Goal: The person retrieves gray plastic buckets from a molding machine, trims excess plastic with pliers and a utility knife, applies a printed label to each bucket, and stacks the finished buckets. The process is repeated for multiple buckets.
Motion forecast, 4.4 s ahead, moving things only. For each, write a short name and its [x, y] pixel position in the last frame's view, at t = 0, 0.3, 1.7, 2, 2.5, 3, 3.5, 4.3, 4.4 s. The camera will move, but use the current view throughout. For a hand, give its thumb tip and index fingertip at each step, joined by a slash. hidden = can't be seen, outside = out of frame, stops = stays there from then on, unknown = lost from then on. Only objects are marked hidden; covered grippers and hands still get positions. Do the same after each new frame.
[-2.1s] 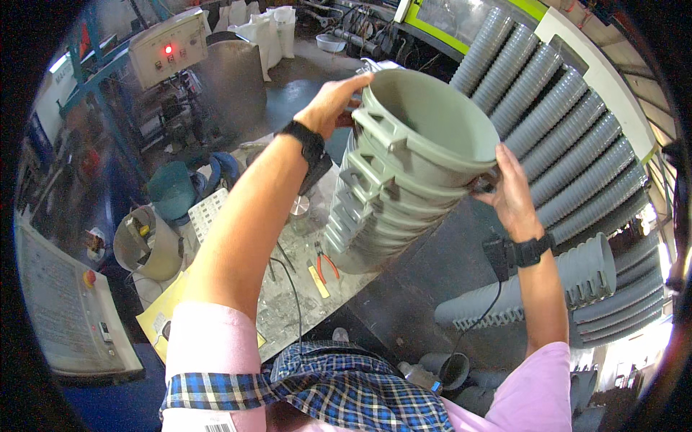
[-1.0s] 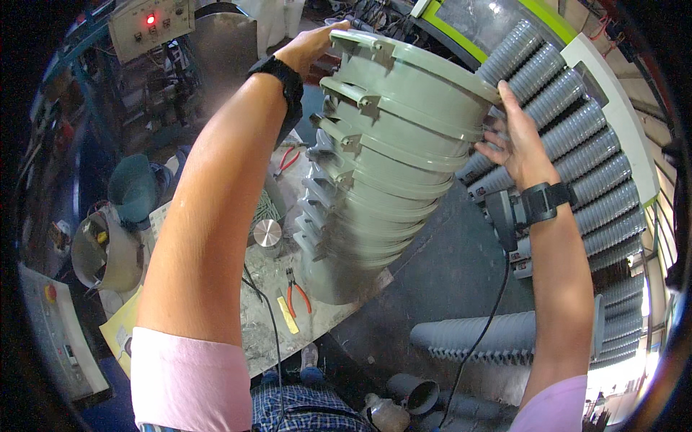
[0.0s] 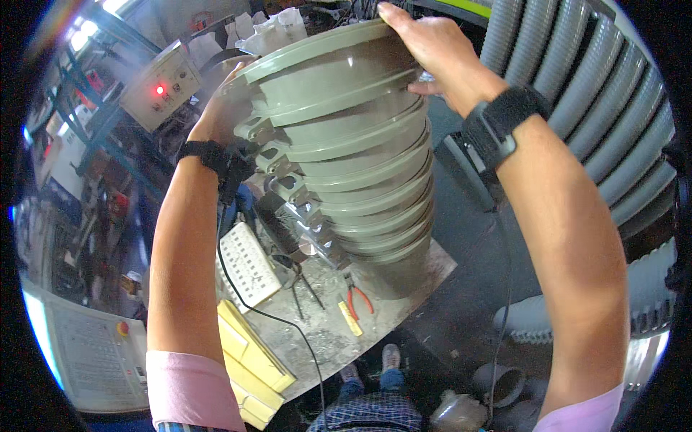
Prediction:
gray plastic bucket: [322, 73] [317, 74] [313, 161] stops
left hand: [241, 110]/[254, 96] [237, 118]/[242, 108] outside unknown
right hand: [382, 8]/[395, 44] [389, 11]/[408, 47] [470, 300]/[468, 306] [396, 356]/[390, 352] [336, 388]/[337, 381] [281, 412]/[280, 410] [247, 416]/[250, 416] unknown

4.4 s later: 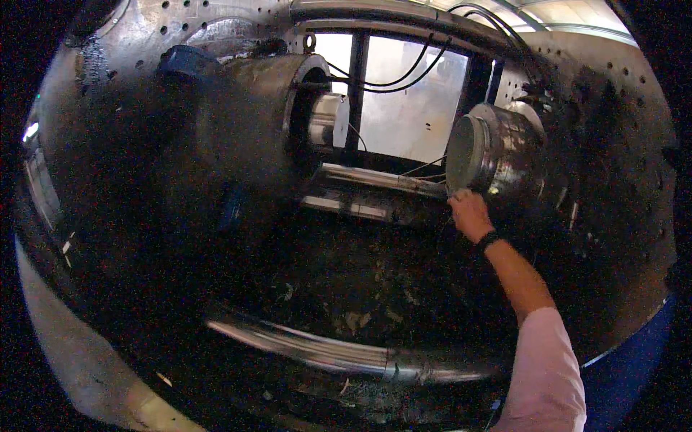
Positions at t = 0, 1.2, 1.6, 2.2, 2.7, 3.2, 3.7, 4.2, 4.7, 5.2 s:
gray plastic bucket: [471, 153] hidden [405, 303] outside hidden hidden hidden outside hidden hidden
blue sliding machine door with window: [70, 351] [50, 290] [81, 293] [123, 340] outside outside outside outside outside outside
left hand: [130, 390]/[130, 389] [133, 399]/[137, 403] [126, 382]/[131, 389] outside outside outside outside outside unknown

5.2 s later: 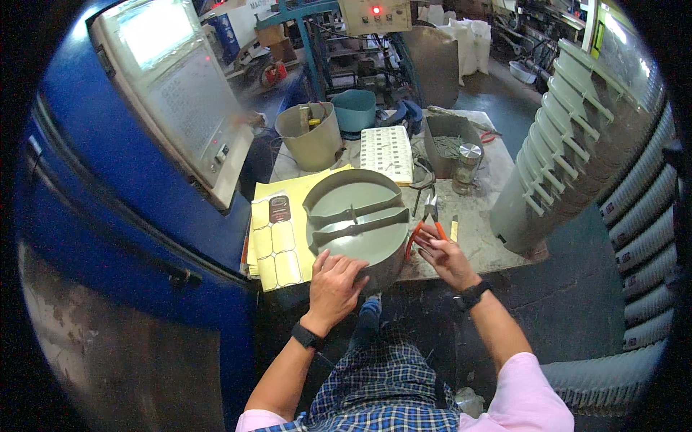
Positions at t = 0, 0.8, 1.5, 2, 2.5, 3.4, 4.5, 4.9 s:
gray plastic bucket: [357, 229] [362, 228] [364, 238] [364, 238] [364, 238] [395, 329] outside outside
orange-handled pliers: [429, 220] [374, 213] [450, 237] [462, 293] [481, 236] stops
yellow utility knife: [454, 230] [454, 230] [454, 230] [454, 230] [461, 240] [489, 311] [413, 427] [427, 394]
left hand: [362, 277]/[365, 266] [371, 278]/[368, 260] [337, 241]/[320, 241] [342, 168]/[342, 158] [304, 326]/[307, 323] [322, 310]/[338, 306] outside/[394, 419] outside
right hand: [434, 243]/[423, 227] [393, 212]/[394, 203] [457, 255]/[457, 250] [462, 297]/[466, 304] [458, 252]/[466, 244] [483, 301]/[483, 299] [416, 421]/[418, 408] [430, 387]/[436, 375]

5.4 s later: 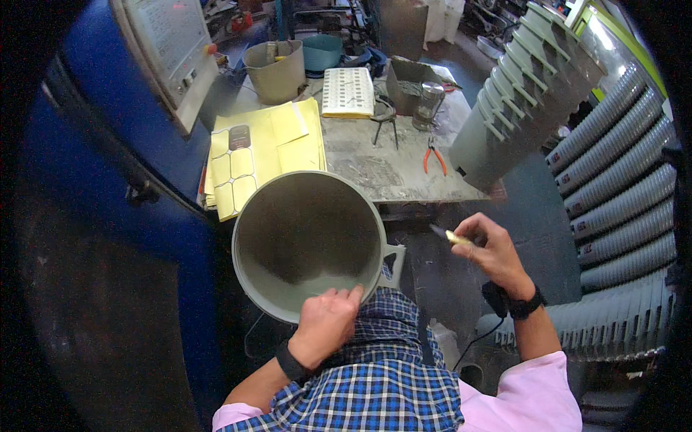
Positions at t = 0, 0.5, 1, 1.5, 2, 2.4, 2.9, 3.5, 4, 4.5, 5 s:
gray plastic bucket: [311, 248] [333, 252] [335, 254] [336, 255] [321, 242] [316, 240] [315, 251] [311, 254] [330, 242] [336, 258] [319, 234]
yellow utility knife: [454, 238] [431, 286] [431, 284] [430, 266] [425, 254] [420, 223] [405, 245] [394, 251] [415, 260] [429, 245] [404, 173]
left hand: [348, 313]/[355, 297] [355, 313]/[356, 309] [356, 314]/[357, 311] [359, 313]/[357, 313] [344, 299]/[345, 296] [316, 256]/[311, 245] [276, 270]/[286, 235] [269, 247]/[274, 238] [274, 305]/[266, 283] [293, 327]/[285, 319] [283, 315]/[274, 309]
right hand: [451, 250]/[458, 234] [417, 295]/[421, 293] [420, 296]/[420, 293] [421, 284]/[422, 282] [412, 265]/[410, 257] [410, 229]/[407, 228] [394, 249]/[390, 250] [387, 257]/[384, 255] [411, 251]/[395, 258] [421, 238]/[412, 244] [402, 168]/[410, 162]

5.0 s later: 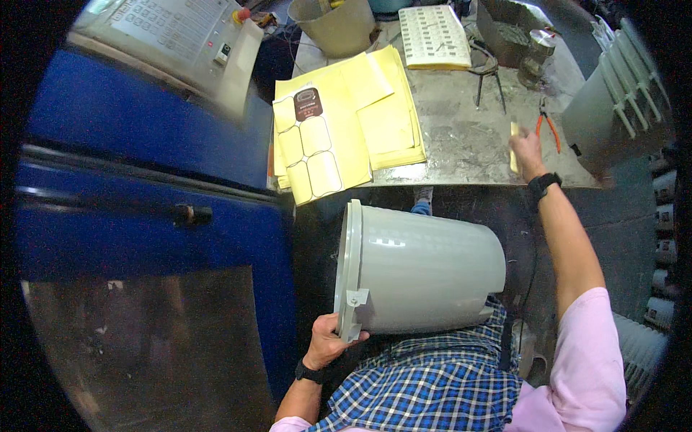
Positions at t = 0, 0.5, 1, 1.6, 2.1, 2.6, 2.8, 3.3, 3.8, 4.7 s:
gray plastic bucket: [419, 270] [413, 247] [422, 245] [452, 114] [457, 91] [452, 95] stops
yellow utility knife: [514, 146] [508, 130] stops
yellow label backing sheet: [319, 135] [319, 135] [319, 135] [319, 135] [319, 135] [319, 134] [320, 139] [355, 198] [384, 261] [407, 296]
brown printed label: [307, 104] [307, 104] [307, 104] [307, 104] [307, 104] [307, 104] [307, 104] [328, 158] [349, 218] [414, 225]
left hand: [369, 334]/[360, 326] [360, 320]/[350, 310] [349, 315]/[335, 303] [391, 187]/[369, 155] [446, 191]/[433, 152] [348, 187]/[331, 179] [316, 191]/[291, 194] [373, 265]/[366, 253] [321, 259]/[344, 253] [403, 337]/[402, 313]
right hand: [510, 138]/[518, 128] [522, 213]/[522, 202] [483, 315]/[479, 300] [510, 165]/[497, 159] [496, 161]/[483, 160] [504, 179]/[492, 181] [504, 206]/[492, 213] [417, 235]/[414, 229] [447, 273]/[442, 256] [417, 326]/[424, 312]

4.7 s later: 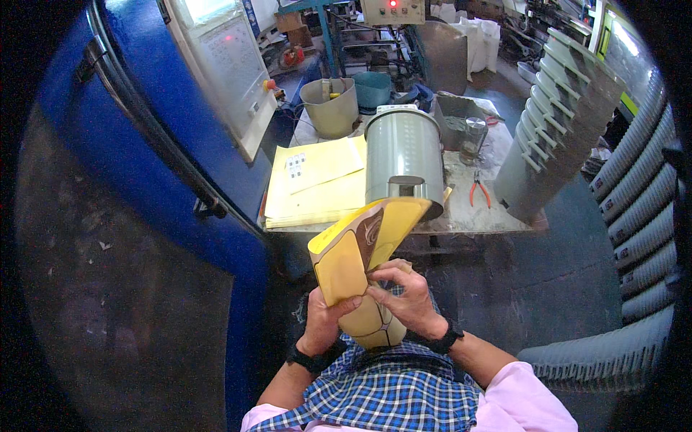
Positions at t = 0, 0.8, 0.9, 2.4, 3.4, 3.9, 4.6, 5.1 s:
yellow label backing sheet: [362, 265] [264, 344] [259, 354] hidden hidden hidden hidden hidden
brown printed label: [369, 235] [440, 217] [435, 218] [363, 322] [408, 148] stops
left hand: [359, 298]/[359, 282] [294, 380]/[297, 377] [291, 392]/[295, 387] [357, 291]/[356, 287] [393, 136]/[388, 135] [395, 137]/[390, 138] [376, 191]/[355, 170] [331, 203]/[316, 187]
right hand: [370, 291]/[374, 277] [470, 221]/[469, 222] [465, 224]/[464, 225] [406, 302]/[386, 287] [418, 162]/[421, 173] [414, 165]/[418, 176] [416, 181]/[436, 191] [402, 271]/[419, 282]

